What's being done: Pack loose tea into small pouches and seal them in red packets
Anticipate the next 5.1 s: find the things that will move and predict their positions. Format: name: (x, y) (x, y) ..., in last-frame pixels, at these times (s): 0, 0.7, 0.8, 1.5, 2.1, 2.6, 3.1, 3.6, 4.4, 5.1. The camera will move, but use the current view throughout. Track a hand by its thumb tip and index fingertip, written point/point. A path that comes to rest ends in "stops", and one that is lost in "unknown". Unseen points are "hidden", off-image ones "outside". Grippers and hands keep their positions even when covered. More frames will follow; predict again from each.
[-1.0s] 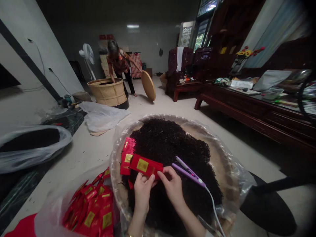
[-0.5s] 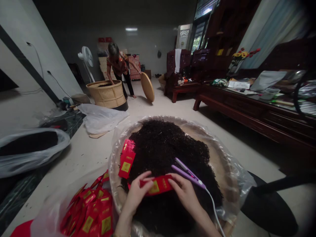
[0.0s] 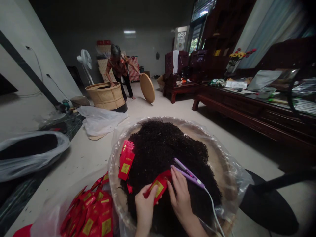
red packet with gold label: (159, 186) (163, 189) (163, 188) (162, 196) (161, 193) (158, 195) (160, 194) (156, 196) (138, 185) (136, 193)
left hand: (158, 185)/(156, 185) (164, 188)/(162, 188) (163, 188)/(163, 187) (150, 182)/(157, 186) (148, 179)/(155, 184) (144, 179)/(150, 180) (154, 201)/(161, 183) (152, 201)/(157, 185) (137, 190)/(130, 175) (128, 187)/(133, 182)
right hand: (170, 182)/(170, 170) (171, 179)/(168, 179) (171, 181)/(166, 180) (165, 197)/(163, 201) (166, 190)/(159, 192) (166, 190)/(154, 195) (160, 189)/(151, 195) (155, 190)/(154, 206) (148, 186)/(147, 165) (142, 206)/(141, 194)

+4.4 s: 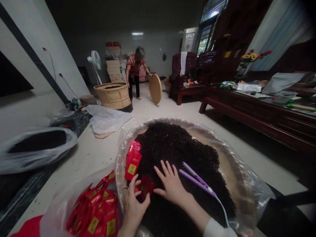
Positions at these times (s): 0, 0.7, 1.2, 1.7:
red packet with gold label: (146, 187) (143, 195) (150, 199) (154, 197)
handful of dark tea leaves: hidden hidden (175, 185) (182, 182)
left hand: (144, 191)/(138, 175) (135, 189)/(141, 183) (146, 186)/(148, 190) (149, 188)/(153, 189)
right hand: (155, 189)/(154, 166) (148, 209)/(147, 197) (168, 183)/(166, 183) (183, 167)/(180, 166)

